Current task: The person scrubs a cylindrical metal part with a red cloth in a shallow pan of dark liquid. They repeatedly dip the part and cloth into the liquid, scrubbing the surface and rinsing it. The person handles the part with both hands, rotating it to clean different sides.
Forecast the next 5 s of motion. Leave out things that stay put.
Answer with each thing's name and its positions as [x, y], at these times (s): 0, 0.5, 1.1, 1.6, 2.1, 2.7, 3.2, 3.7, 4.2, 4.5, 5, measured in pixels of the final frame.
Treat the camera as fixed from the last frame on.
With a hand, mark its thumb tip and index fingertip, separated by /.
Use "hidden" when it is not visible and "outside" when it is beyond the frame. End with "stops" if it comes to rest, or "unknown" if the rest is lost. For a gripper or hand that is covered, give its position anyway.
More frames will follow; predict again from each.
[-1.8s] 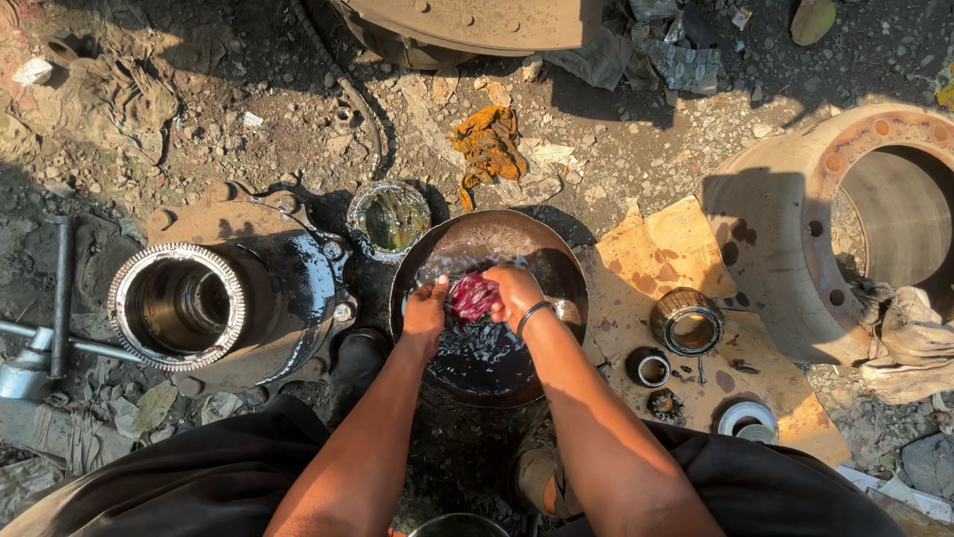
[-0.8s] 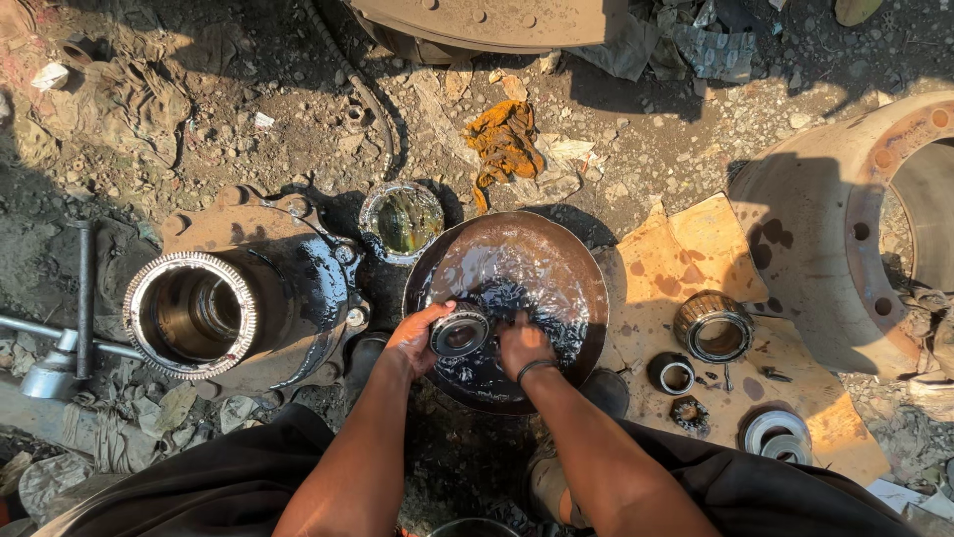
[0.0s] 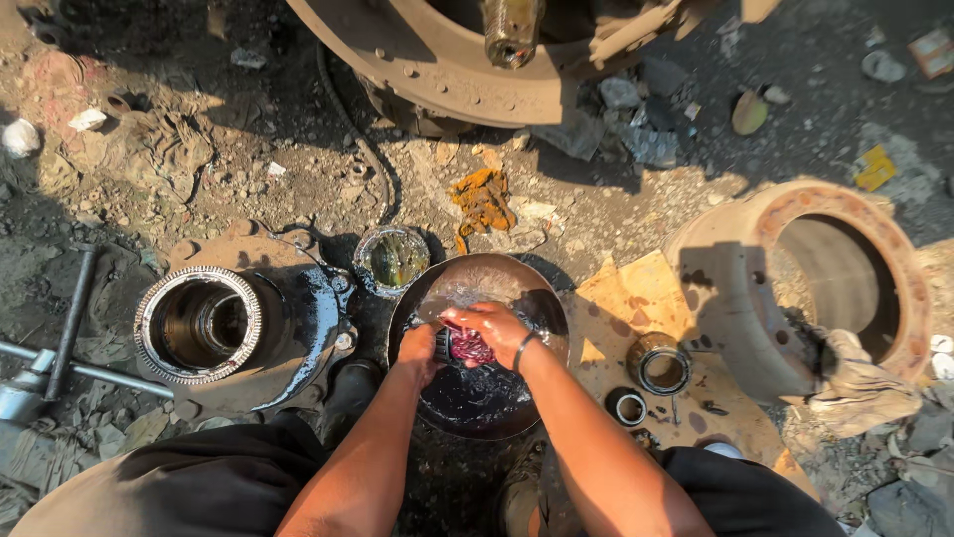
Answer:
steel roller bearing: [444, 345] [474, 318] [496, 336] [516, 353] [513, 351] [487, 366] [495, 386] [493, 385] [451, 362] [448, 353] [454, 344]
red cloth: [471, 346] [446, 391] [496, 368] [523, 355] [532, 330] [532, 351] [499, 390] [502, 375] hidden hidden hidden
left hand: [439, 323]/[448, 324] [441, 305]/[461, 310] [484, 312]/[532, 331] [505, 318]/[519, 336] [504, 306]/[490, 305] [480, 316]/[499, 322] [491, 330]/[505, 334] [506, 349]/[515, 341] [450, 330]/[456, 340] [442, 319]/[454, 330] [441, 313]/[459, 322]
right hand: [456, 317]/[461, 329] [448, 429]/[454, 420] [520, 380]/[517, 354] [534, 297]/[517, 306] [527, 305]/[527, 301] [519, 331]/[507, 314] [471, 336]/[467, 347] [488, 308]/[494, 349] [499, 335]/[500, 311] [493, 369]/[490, 357] [492, 340]/[494, 350]

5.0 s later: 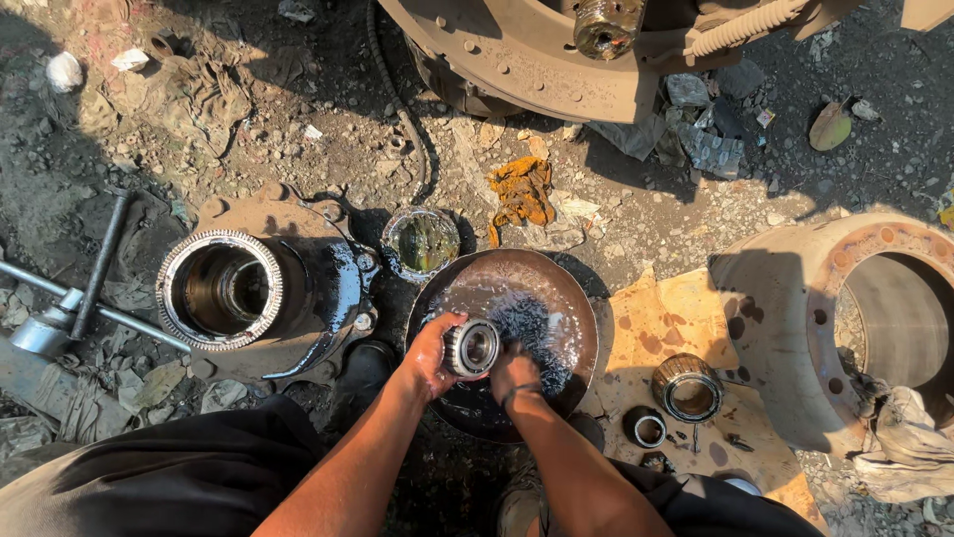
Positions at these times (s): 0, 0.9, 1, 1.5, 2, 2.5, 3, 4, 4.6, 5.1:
steel roller bearing: [473, 348] [468, 329] [464, 328] [469, 354] [480, 353] [490, 352] [500, 351] [502, 352] [505, 348] [490, 351]
red cloth: hidden hidden hidden [501, 384] [491, 396] [508, 372] [517, 370] [535, 366] [534, 345] [523, 366]
left hand: [463, 313]/[480, 324] [483, 349]/[473, 329] [482, 346]/[470, 330] [469, 317]/[481, 333] [503, 353]/[509, 349] [509, 361]/[513, 345] [507, 342]/[500, 337] [499, 307]/[514, 320] [508, 308]/[508, 314] [478, 294]/[508, 306]
right hand: [506, 343]/[506, 353] [486, 368]/[491, 350] [486, 370]/[488, 353] [478, 351]/[489, 349] [480, 357]/[487, 360] [506, 323]/[506, 339] [535, 319]/[543, 316] [546, 309]/[537, 307] [542, 295]/[543, 294] [501, 335]/[501, 312]

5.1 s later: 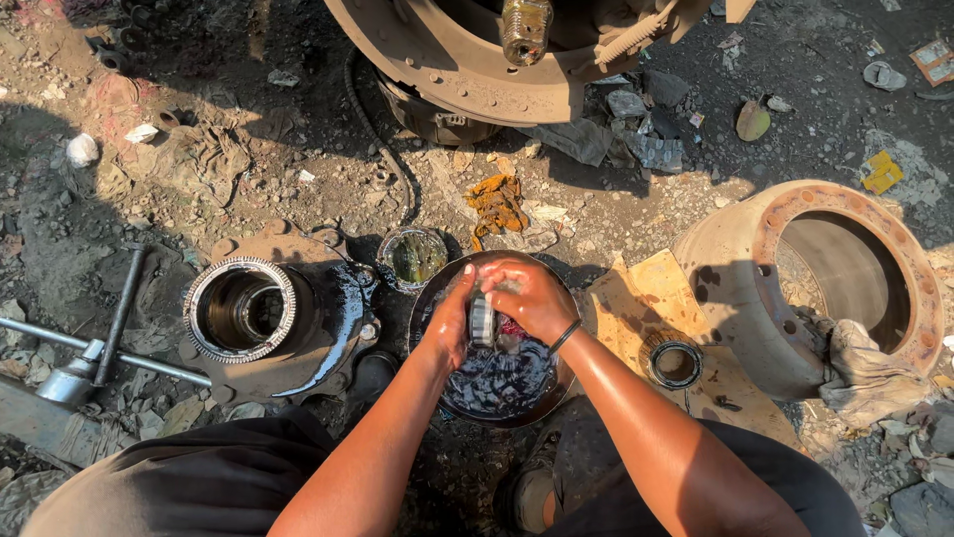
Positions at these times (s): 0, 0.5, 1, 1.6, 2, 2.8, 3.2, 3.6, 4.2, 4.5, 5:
right hand: [488, 302]/[486, 285] [471, 353]/[478, 291] [484, 360]/[481, 295] [473, 346]/[488, 307] [479, 358]/[484, 295] [483, 325]/[498, 311] [472, 358]/[492, 297] [480, 351]/[491, 299] [482, 356]/[486, 293] [495, 309]/[517, 305] [496, 315]/[508, 333]

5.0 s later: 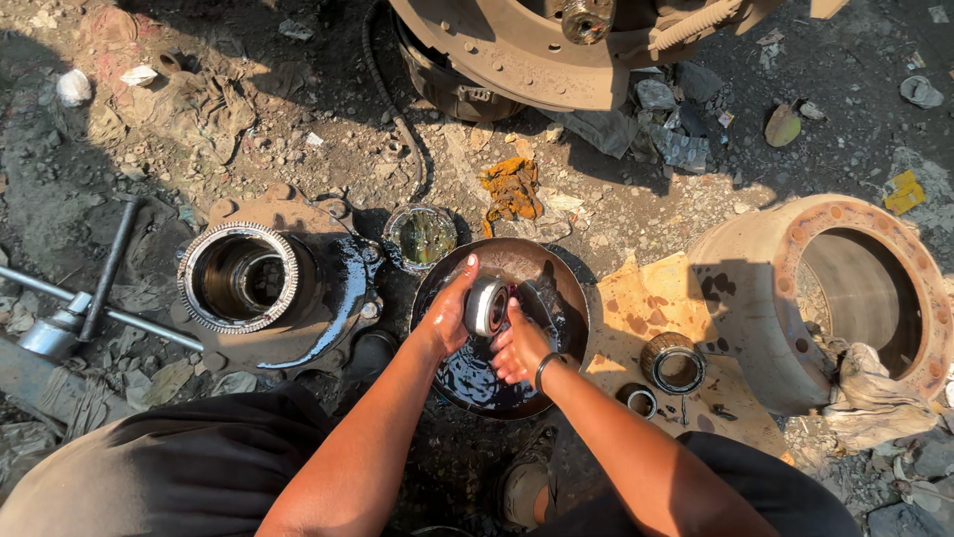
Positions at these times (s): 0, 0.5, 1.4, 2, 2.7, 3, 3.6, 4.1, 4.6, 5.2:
steel roller bearing: [486, 309] [476, 321] [471, 317] [463, 316] [460, 315] [464, 319] [496, 345] [498, 337] [500, 329] [504, 321]
red cloth: hidden hidden [508, 301] hidden hidden [494, 331] [499, 349] [508, 321] [544, 304] hidden
left hand: [469, 257]/[499, 275] [468, 262]/[497, 279] [469, 274]/[479, 290] [451, 273]/[472, 294] [446, 275]/[469, 291] [455, 282]/[474, 293] [496, 323]/[502, 326] [499, 320]/[496, 329] [491, 292]/[497, 304] [491, 275]/[508, 291]
right hand: [502, 303]/[510, 321] [485, 348]/[478, 294] [517, 325]/[522, 292] [503, 331]/[507, 326] [496, 338]/[503, 333] [477, 305]/[479, 312] [488, 320]/[504, 332] [501, 287]/[511, 306] [535, 303]/[540, 309] [519, 284]/[512, 300]

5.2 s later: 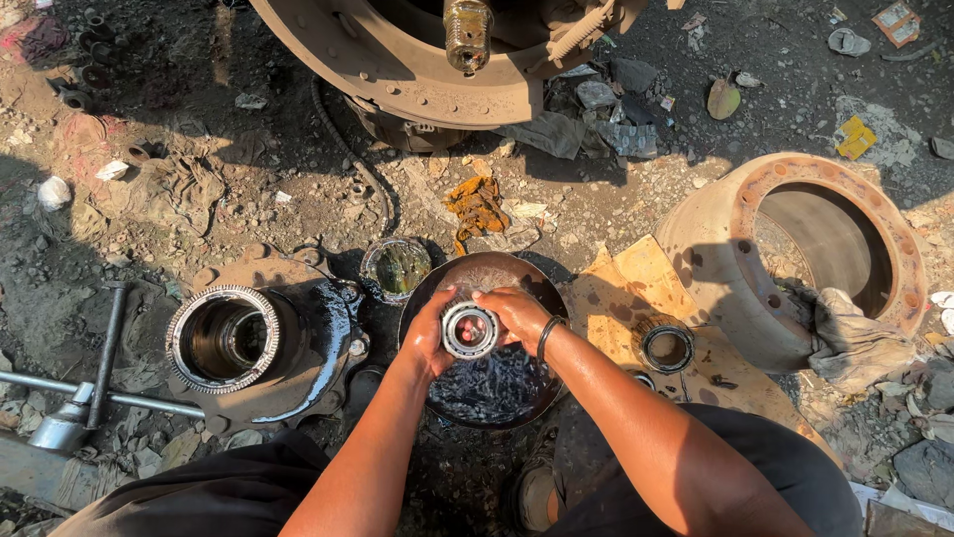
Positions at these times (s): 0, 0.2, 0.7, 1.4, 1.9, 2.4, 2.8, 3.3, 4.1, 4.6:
steel roller bearing: [470, 330] [458, 330] [449, 323] [447, 328] [480, 323] [490, 282] [498, 272] [495, 267] [480, 276] [483, 278]
left hand: [450, 289]/[470, 302] [441, 288]/[457, 295] [428, 273]/[462, 294] [405, 272]/[467, 295] [454, 295]/[466, 302] [479, 271]/[483, 272] [475, 244]/[484, 250] [481, 239]/[486, 243] [455, 236]/[479, 248] [458, 238]/[476, 248]
right hand: [476, 293]/[475, 309] [477, 297]/[475, 307] [465, 304]/[460, 304] [467, 289]/[470, 293] [477, 294]/[477, 304] [492, 271]/[500, 276] [495, 257]/[500, 247] [502, 250]/[498, 241] [494, 279]/[499, 253] [493, 268]/[491, 243]

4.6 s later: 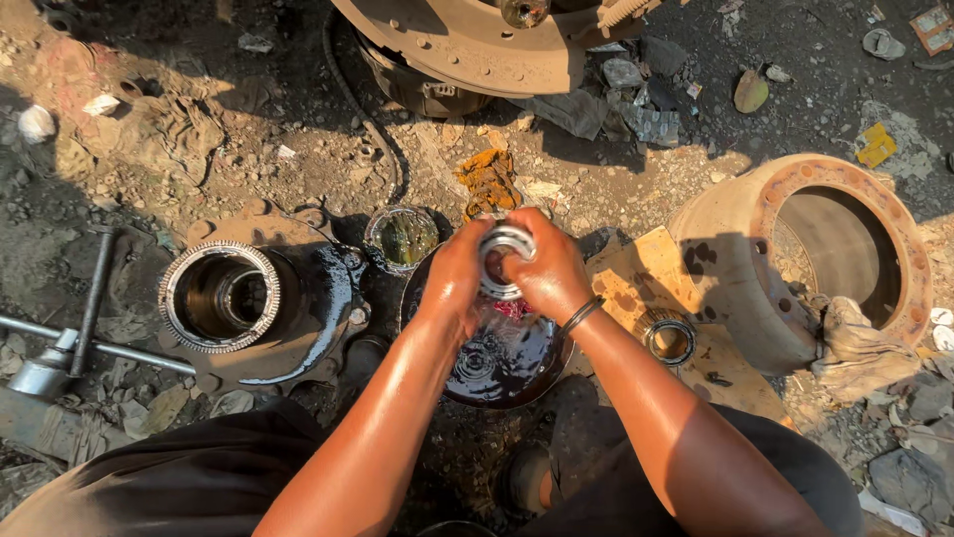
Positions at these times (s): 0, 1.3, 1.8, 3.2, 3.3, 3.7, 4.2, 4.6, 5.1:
steel roller bearing: [505, 263] [503, 254] [529, 247] [478, 259] [486, 267] [496, 284] [505, 245] [512, 225] [512, 211]
left hand: [484, 218]/[500, 230] [471, 222]/[494, 239] [491, 219]/[504, 233] [455, 228]/[479, 234] [459, 231]/[478, 236] [481, 244]/[486, 251] [488, 228]/[500, 245] [490, 218]/[490, 217] [508, 215]/[487, 209]
right hand: [516, 252]/[515, 225] [506, 245]/[510, 225] [520, 235]/[518, 225] [495, 282]/[504, 240] [496, 277]/[498, 231] [499, 278]/[500, 262] [500, 257]/[505, 237] [526, 244]/[543, 209] [523, 228]/[535, 208]

